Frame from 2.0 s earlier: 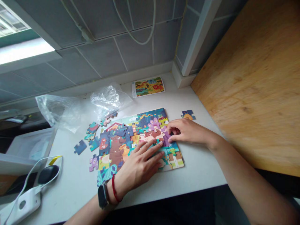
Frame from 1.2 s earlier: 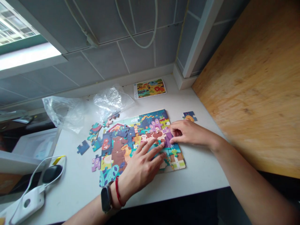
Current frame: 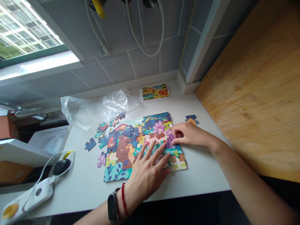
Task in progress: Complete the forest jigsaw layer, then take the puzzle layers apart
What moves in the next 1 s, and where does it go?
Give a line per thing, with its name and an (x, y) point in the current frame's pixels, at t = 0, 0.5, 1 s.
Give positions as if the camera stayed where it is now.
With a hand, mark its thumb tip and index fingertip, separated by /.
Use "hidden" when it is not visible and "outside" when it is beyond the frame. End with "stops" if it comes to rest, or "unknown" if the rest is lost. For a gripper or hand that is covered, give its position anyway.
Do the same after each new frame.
left hand: (167, 168)/(170, 155) (171, 166)/(172, 153) (168, 176)/(174, 157)

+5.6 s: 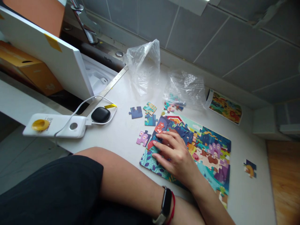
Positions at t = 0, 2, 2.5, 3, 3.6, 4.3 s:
teal and yellow leaf-pattern jigsaw piece: (150, 108) (150, 108) (150, 108) (151, 106) (227, 183) (224, 195)
right hand: (155, 153)/(152, 145) (177, 105)/(174, 97) (157, 106)/(159, 107) (152, 106)/(152, 105) (231, 183)/(226, 177) (229, 201)/(228, 197)

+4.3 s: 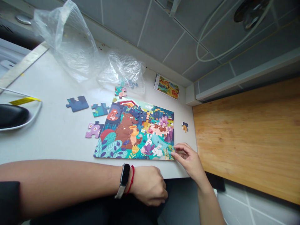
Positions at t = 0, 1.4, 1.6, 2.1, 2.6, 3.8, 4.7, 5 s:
dark blue jigsaw edge piece with leaf pattern: (137, 114) (137, 114) (137, 114) (137, 114) (137, 114) (152, 116) (162, 115) (162, 114)
left hand: (162, 204)/(157, 198) (162, 206)/(157, 199) (162, 207)/(156, 198) (153, 158)/(153, 154) (134, 116)/(146, 105) (158, 114)/(152, 113) (154, 131)/(150, 131) (153, 131)/(150, 132)
right hand: (172, 152)/(173, 150) (169, 152)/(173, 154) (169, 151)/(172, 154) (174, 115)/(169, 115) (176, 113)/(170, 112) (161, 124)/(162, 110) (171, 114)/(167, 111) (171, 114)/(168, 109)

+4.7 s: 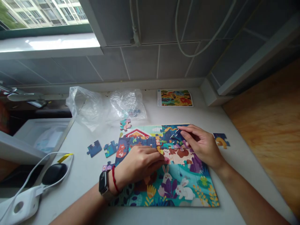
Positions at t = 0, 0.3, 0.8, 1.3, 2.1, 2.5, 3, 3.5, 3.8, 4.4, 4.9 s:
dark blue jigsaw edge piece with leaf pattern: (174, 134) (173, 133) (172, 137) (168, 148) (155, 133) (156, 129) (157, 130) (151, 128) (132, 125) (131, 130) (136, 130)
left hand: (164, 162)/(162, 162) (164, 163)/(163, 163) (164, 163)/(165, 162) (165, 162)/(166, 158) (152, 141)/(154, 136) (150, 136)/(156, 133) (151, 136)/(156, 133) (147, 135)/(147, 129) (127, 132)/(128, 126) (126, 137)/(128, 134) (129, 137)/(133, 135)
right hand: (181, 132)/(176, 129) (182, 132)/(176, 126) (178, 135)/(177, 134) (172, 149)/(170, 148) (179, 136)/(174, 133) (172, 142)/(166, 133) (167, 147)/(162, 134) (167, 147)/(165, 131) stops

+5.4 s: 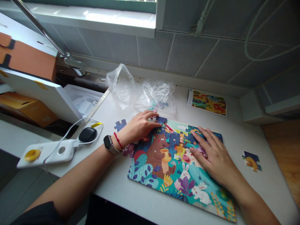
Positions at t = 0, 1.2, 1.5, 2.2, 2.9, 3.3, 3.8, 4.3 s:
dark blue jigsaw corner piece: (120, 126) (120, 126) (120, 126) (122, 127) (128, 129) (160, 130) (198, 141) (180, 130)
left hand: (155, 125)/(161, 126) (144, 109)/(146, 98) (130, 136)/(125, 107) (121, 132)/(121, 118) (128, 132)/(133, 123) (165, 129)/(172, 125) (198, 138)/(211, 120) (185, 128)/(186, 125)
right hand: (192, 148)/(191, 132) (188, 155)/(179, 145) (187, 154)/(179, 146) (188, 154)/(180, 146) (190, 154)/(182, 147) (193, 153)/(186, 147) (208, 150)/(206, 147) (206, 149)/(200, 142)

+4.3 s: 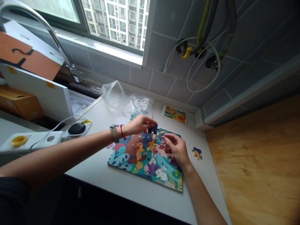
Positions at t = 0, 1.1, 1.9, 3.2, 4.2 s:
dark blue jigsaw corner piece: (153, 129) (134, 120) (133, 120) (133, 124) (134, 123)
left hand: (155, 126)/(157, 126) (134, 117)/(136, 117) (134, 117)/(135, 118) (136, 123)/(138, 123) (141, 111)/(145, 109)
right hand: (164, 138)/(164, 136) (178, 133)/(178, 132) (176, 133)/(175, 132) (175, 133)/(172, 133) (185, 131)/(184, 131)

